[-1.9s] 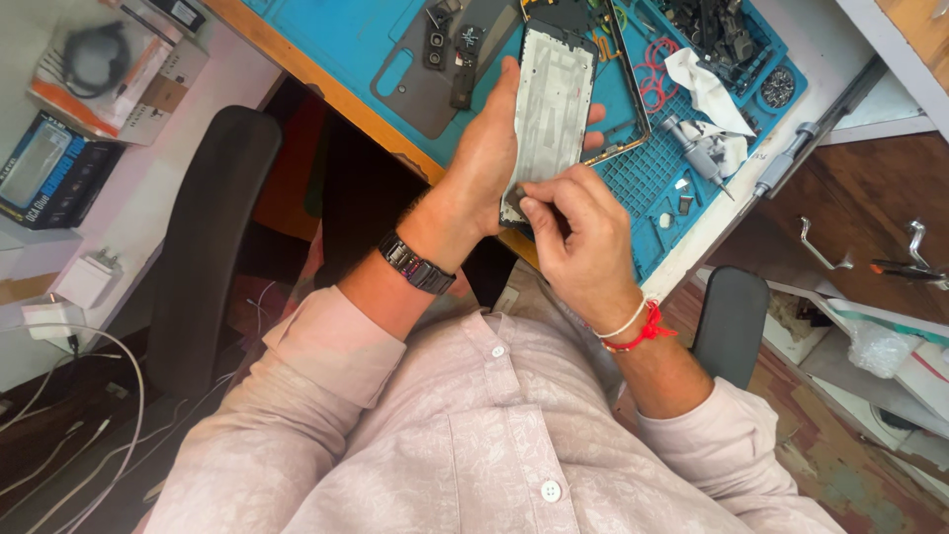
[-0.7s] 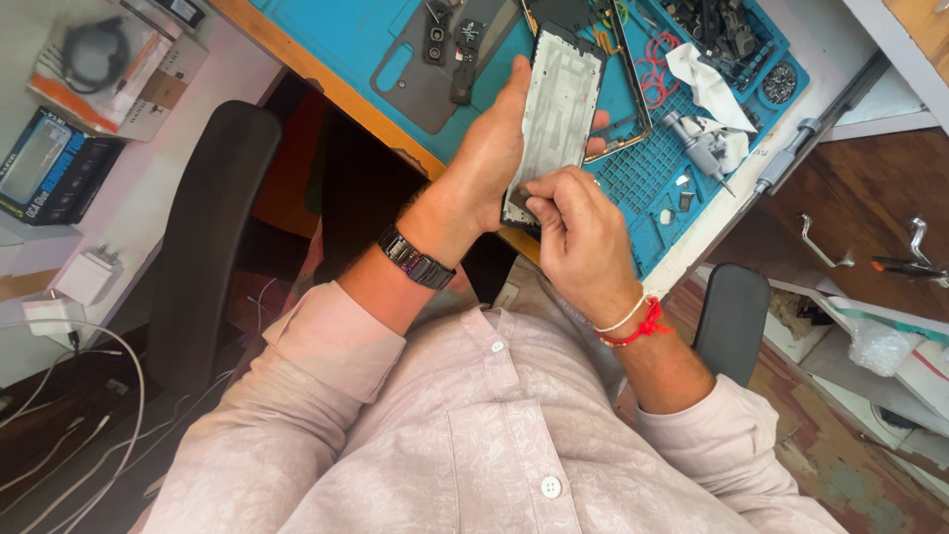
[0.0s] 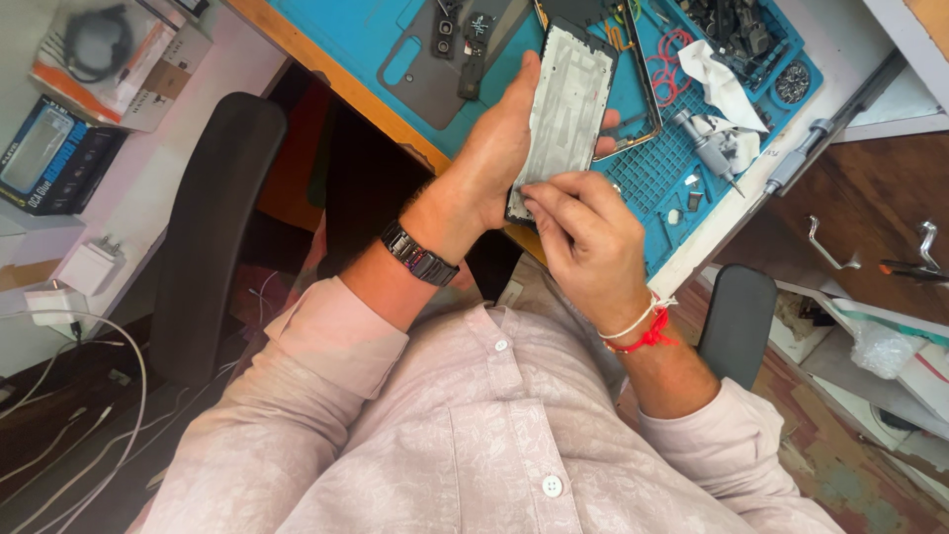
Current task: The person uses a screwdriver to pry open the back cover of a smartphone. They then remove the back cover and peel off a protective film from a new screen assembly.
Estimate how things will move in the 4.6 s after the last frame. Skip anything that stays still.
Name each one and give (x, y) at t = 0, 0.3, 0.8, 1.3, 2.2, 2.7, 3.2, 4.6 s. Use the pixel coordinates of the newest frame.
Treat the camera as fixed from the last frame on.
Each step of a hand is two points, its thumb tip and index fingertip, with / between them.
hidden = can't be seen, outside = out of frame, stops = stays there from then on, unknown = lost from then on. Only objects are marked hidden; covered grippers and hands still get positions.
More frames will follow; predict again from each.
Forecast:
small metal scraper blade: hidden hidden hidden hidden (521, 191) (566, 206) (615, 223) (758, 270)
left hand: (527, 54)/(602, 81) (528, 54)/(605, 85) (531, 56)/(605, 88) (530, 55)/(604, 90) (535, 55)/(606, 89) (529, 55)/(602, 86) (523, 49)/(608, 72) (534, 56)/(632, 72)
right hand: (531, 204)/(530, 190) (534, 214)/(529, 197) (530, 205)/(528, 192) (530, 218)/(524, 204) (530, 206)/(529, 191) (529, 219)/(521, 204) (607, 237)/(621, 195) (727, 254)/(741, 245)

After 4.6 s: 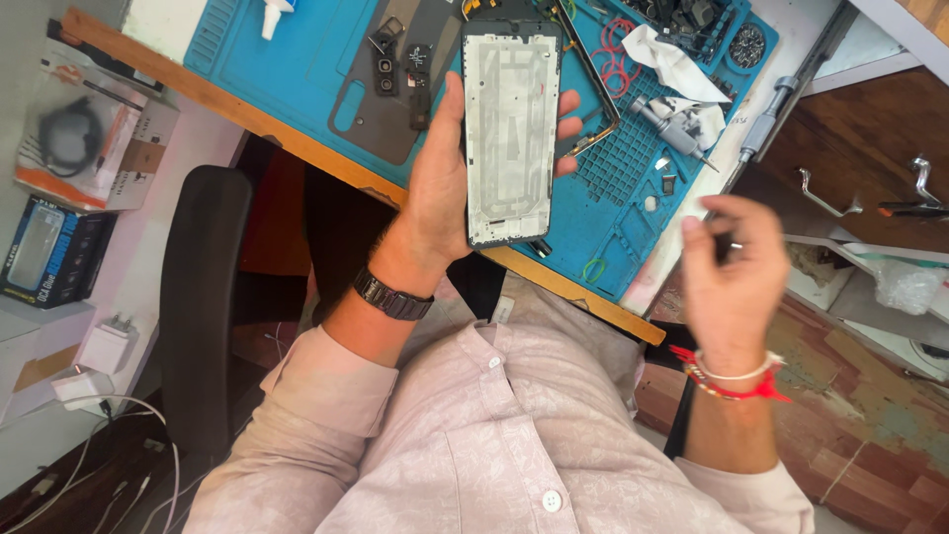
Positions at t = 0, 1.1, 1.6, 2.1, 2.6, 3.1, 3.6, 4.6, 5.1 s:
opened smartphone body with battery: (510, 133) (516, 147) (516, 146) (518, 144) (506, 143) (513, 147) (530, 153) (481, 118) (470, 90)
orange display flex cable: hidden hidden hidden hidden hidden hidden hidden (507, 131) (498, 106)
small metal scraper blade: (722, 237) hidden hidden hidden hidden (824, 243) (753, 222) (602, 175) (602, 175)
left hand: (448, 75)/(551, 70) (458, 83)/(552, 88) (458, 79)/(552, 89) (458, 78)/(552, 88) (447, 77)/(549, 80) (454, 79)/(554, 81) (520, 102)/(501, 50) (457, 112)/(451, 72) (472, 136)/(431, 51)
right hand: (689, 226)/(701, 214) (550, 180)/(554, 173) (555, 183)/(563, 174) (555, 185)/(559, 183) (799, 273)/(765, 292) (789, 237)/(803, 226) (581, 244)/(590, 198) unknown

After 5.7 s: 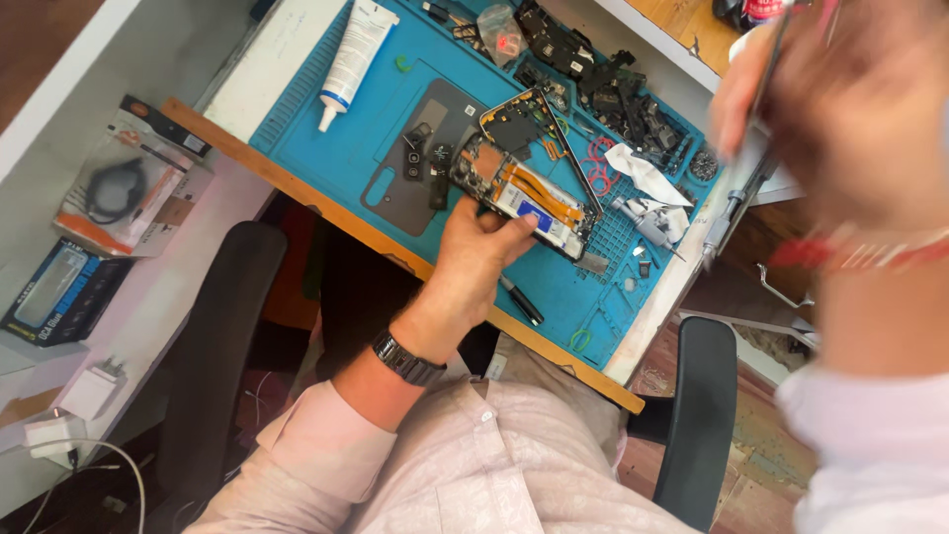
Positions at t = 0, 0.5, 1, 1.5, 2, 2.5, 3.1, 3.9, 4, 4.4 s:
opened smartphone body with battery: (523, 197) (547, 207) stops
copper-backed replacement OLED screen: (771, 74) (669, 277) (632, 295) (658, 305) (730, 294) (709, 227) (663, 218) (736, 215) (708, 216) (652, 177)
orange display flex cable: (543, 191) (559, 204) stops
left hand: (530, 218)/(512, 187) (521, 242)/(529, 248) (604, 256)/(609, 200) (583, 238)/(589, 229) (610, 259)/(616, 253) (579, 218)/(605, 202) (581, 217)/(586, 205) (568, 219)/(578, 206) (564, 218)/(575, 203) (561, 220)/(567, 206)
right hand: (699, 97)/(738, 4) (748, 230)/(634, 210) (680, 246)/(598, 240) (759, 253)/(623, 251) (639, 315)/(738, 228) (637, 283)/(732, 179) (600, 273)/(700, 165) (690, 276)/(686, 197) (699, 269)/(663, 200) (723, 186)/(636, 175)

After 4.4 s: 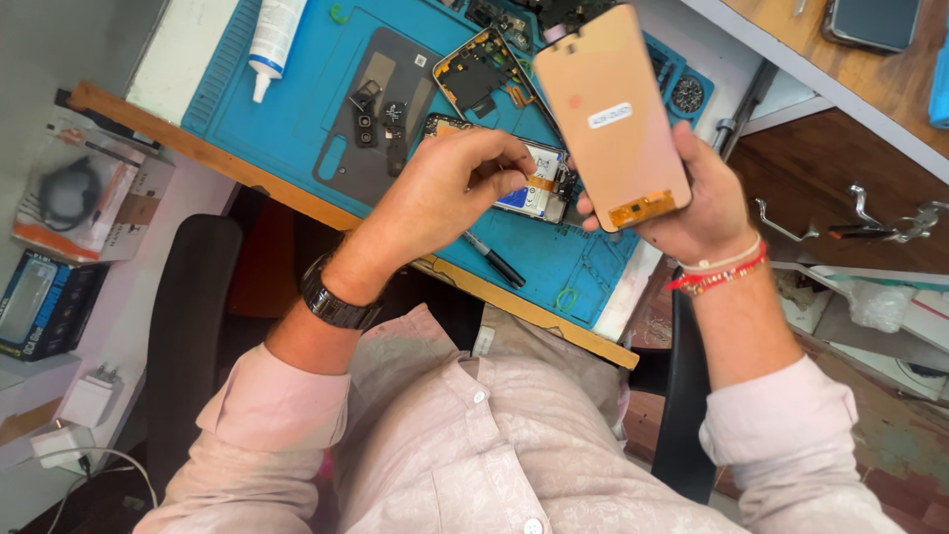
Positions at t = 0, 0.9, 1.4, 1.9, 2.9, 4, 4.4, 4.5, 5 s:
copper-backed replacement OLED screen: (612, 119) (585, 134) (611, 118) (627, 177) (643, 153) (668, 178) stops
left hand: (519, 180)/(524, 163) (525, 145)/(519, 121) (650, 230)/(646, 165) (597, 184)/(593, 154) (468, 132)/(465, 126) (456, 134)/(458, 118) (466, 134)/(460, 122) stops
right hand: (688, 118)/(597, 119) (665, 88)/(582, 131) (686, 113)/(618, 84) (597, 263)/(636, 113) (621, 201)/(646, 138) (727, 143)/(647, 115) (740, 134)/(642, 119) (742, 134)/(642, 119) (748, 133)/(644, 119)

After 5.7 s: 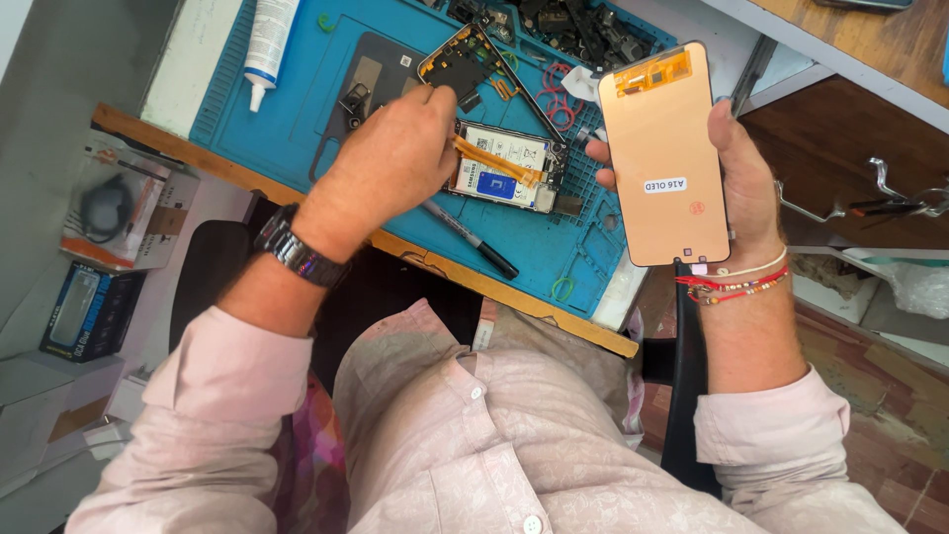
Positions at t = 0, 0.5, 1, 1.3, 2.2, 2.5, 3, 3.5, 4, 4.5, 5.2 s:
copper-backed replacement OLED screen: (664, 154) (662, 158) (598, 204) (578, 237) (570, 252) (568, 254) (562, 246) (559, 243) (558, 241) (561, 240) (570, 246)
orange display flex cable: (498, 160) (537, 173) (552, 226) (553, 240) (544, 251) (539, 250) (524, 235) (522, 232) (531, 230) (523, 234) (533, 239)
left hand: (444, 141)/(441, 116) (513, 184)/(523, 173) (545, 159)/(546, 146) (555, 186)/(547, 168) (546, 223)/(542, 178) (541, 213)/(536, 184) (531, 186)/(526, 165) (529, 183)/(522, 162) (532, 180)/(526, 164) (532, 181)/(526, 164) (542, 202)/(530, 180)
right hand: (735, 104)/(633, 94) (720, 108)/(629, 99) (632, 182)/(613, 107) (598, 214)/(606, 131) (594, 234)/(595, 150) (592, 237)/(589, 155) (580, 208)/(566, 150) (576, 204)/(560, 149) (578, 205)/(563, 148) (582, 207)/(566, 147) (594, 229)/(589, 153)

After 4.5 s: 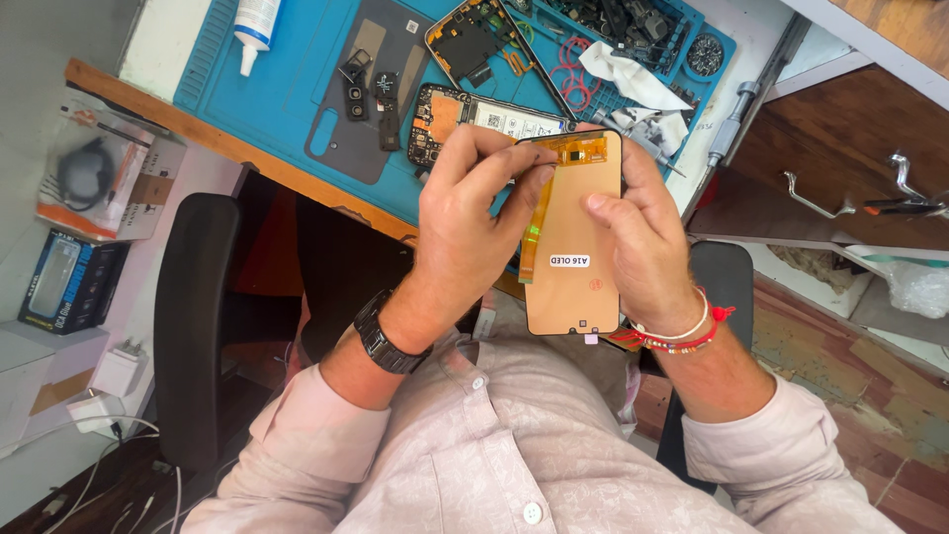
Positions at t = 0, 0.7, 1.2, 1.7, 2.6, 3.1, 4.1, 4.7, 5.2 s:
copper-backed replacement OLED screen: (571, 233) (580, 240) (588, 246) (589, 249) (583, 251) (583, 251) (591, 225) (602, 218) (668, 240)
orange display flex cable: (534, 225) (544, 231) (556, 241) (558, 245) (541, 247) (552, 242) (561, 182) (576, 205) (588, 205)
left hand: (546, 170)/(542, 152) (556, 193)/(547, 169) (565, 205)/(557, 185) (568, 206)/(558, 190) (565, 209)/(550, 186) (554, 204)/(545, 188) (602, 252)/(576, 172) (609, 241)/(581, 156) (563, 230)/(564, 192)
right hand: (595, 200)/(583, 136) (607, 224)/(607, 143) (618, 233)/(623, 154) (615, 238)/(625, 162) (612, 240)/(623, 166) (619, 233)/(606, 165) (612, 214)/(574, 158) (620, 209)/(584, 155) (665, 166)/(591, 192)

